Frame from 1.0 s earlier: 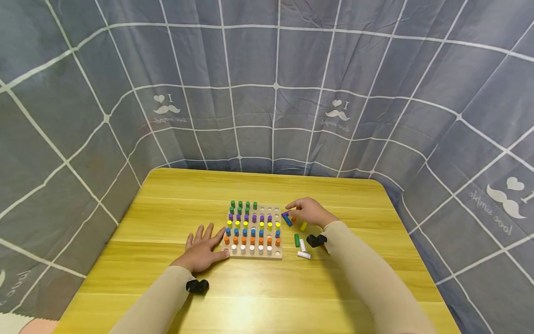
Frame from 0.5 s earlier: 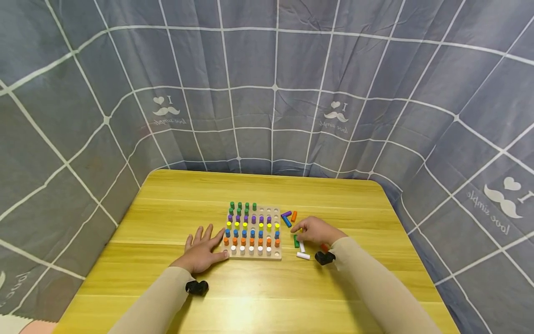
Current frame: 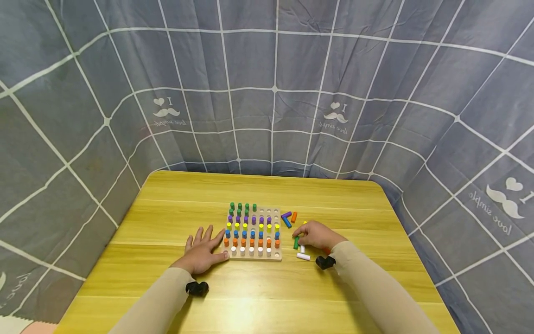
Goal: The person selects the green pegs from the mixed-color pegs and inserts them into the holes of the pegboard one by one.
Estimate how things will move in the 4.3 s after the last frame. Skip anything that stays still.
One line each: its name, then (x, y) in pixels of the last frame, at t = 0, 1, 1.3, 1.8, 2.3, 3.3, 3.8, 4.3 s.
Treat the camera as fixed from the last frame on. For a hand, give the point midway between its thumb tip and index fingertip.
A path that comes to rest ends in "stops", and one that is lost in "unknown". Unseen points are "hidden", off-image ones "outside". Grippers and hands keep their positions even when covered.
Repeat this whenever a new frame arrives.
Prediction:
green peg: (296, 243) (293, 243) (294, 243) (293, 242) (293, 241) (293, 240) (293, 230) (279, 208)
right hand: (292, 241) (294, 242) (294, 242) (294, 242) (294, 241) (294, 240) (293, 231) (280, 209)

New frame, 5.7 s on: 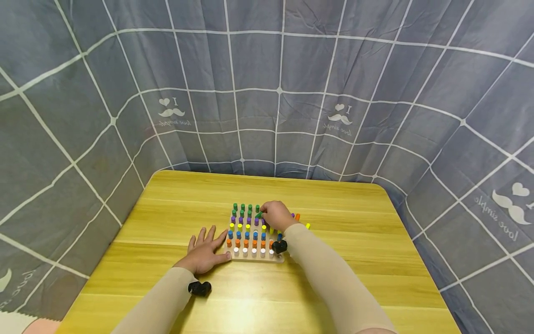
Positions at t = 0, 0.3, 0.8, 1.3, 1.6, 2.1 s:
right hand: (257, 214) (256, 214) (252, 215) (253, 214) (261, 210) (289, 215)

